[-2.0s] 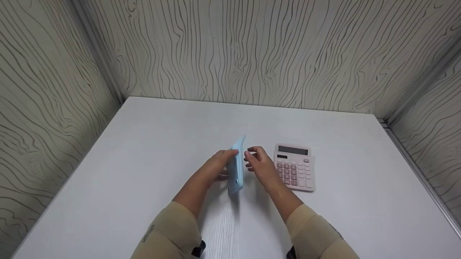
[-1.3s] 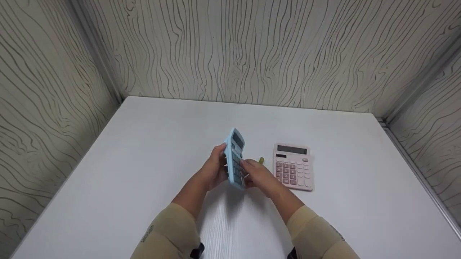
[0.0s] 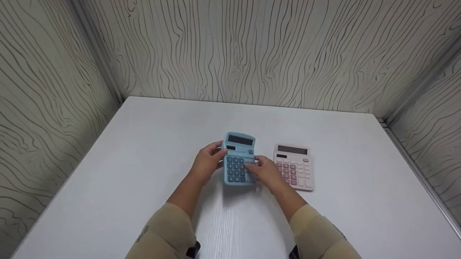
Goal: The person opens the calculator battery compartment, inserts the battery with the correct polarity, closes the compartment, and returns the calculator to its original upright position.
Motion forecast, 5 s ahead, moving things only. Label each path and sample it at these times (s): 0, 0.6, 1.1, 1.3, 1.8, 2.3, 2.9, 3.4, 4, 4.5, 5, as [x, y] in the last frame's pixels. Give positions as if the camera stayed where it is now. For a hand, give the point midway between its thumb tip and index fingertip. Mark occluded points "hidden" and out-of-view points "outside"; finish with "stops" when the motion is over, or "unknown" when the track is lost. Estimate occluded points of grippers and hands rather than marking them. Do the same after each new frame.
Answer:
blue calculator: [239, 160] [231, 162] [229, 165] stops
left hand: [232, 151] [220, 157] [217, 161] [215, 163] [214, 163] [212, 160] [228, 148] [259, 152] [277, 159] [284, 168] [282, 173]
right hand: [254, 166] [248, 170] [246, 176] [246, 176] [245, 175] [246, 174] [273, 164] [298, 161] [316, 165] [315, 173] [315, 174]

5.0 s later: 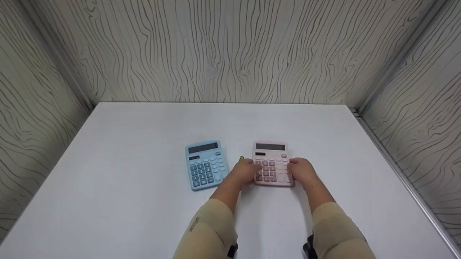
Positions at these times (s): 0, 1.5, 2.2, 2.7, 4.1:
pink calculator: [272, 163] [260, 154] [253, 147] [247, 146] [252, 146]
left hand: [262, 169] [252, 159] [254, 158] [251, 157] [256, 151]
right hand: [294, 168] [283, 159] [270, 157] [264, 155] [264, 149]

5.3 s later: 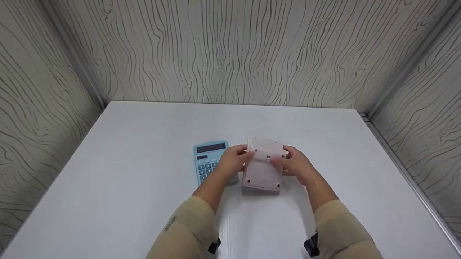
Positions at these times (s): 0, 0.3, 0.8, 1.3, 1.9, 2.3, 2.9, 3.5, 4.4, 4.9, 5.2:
pink calculator: [264, 165] [266, 173] [268, 182] [269, 187] stops
pink battery cover: [269, 153] [269, 153] [269, 153] [269, 153] [269, 153] [269, 153] [267, 171] [267, 171] [267, 167] [279, 163] [287, 164]
left hand: [259, 154] [257, 164] [257, 175] [257, 181] [260, 183] stops
right hand: [280, 159] [282, 166] [282, 175] [283, 180] [285, 179] [277, 180] [273, 181] [275, 181] [273, 179] [284, 170] [291, 171]

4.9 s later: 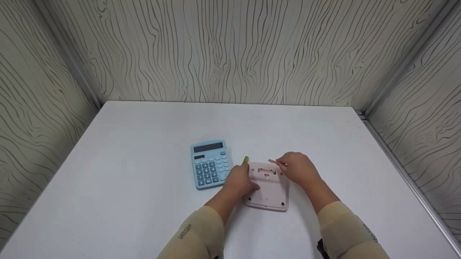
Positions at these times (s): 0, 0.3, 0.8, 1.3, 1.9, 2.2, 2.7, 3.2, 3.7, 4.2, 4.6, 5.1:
pink battery cover: [276, 162] [284, 162] [290, 168] stops
left hand: [259, 181] [259, 182] [259, 183] [260, 183] [260, 182] [260, 182] [260, 182] [257, 182] [251, 167] [257, 168] [252, 169] [251, 164]
right hand: [281, 169] [289, 170] [297, 176] [297, 179] [296, 176] [293, 177] [286, 185] stops

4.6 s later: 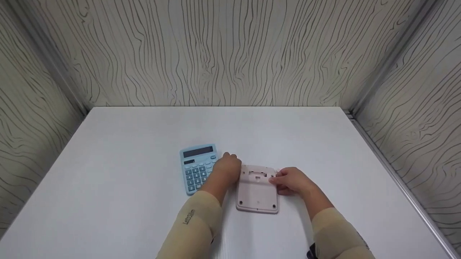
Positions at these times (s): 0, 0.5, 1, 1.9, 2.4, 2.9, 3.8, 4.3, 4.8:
green battery: hidden hidden [236, 167] [235, 170] [241, 168] [252, 172] [253, 172] stops
left hand: [243, 172] [242, 167] [245, 170] [242, 177] [247, 174] [257, 178] [255, 173] [254, 176] [254, 178]

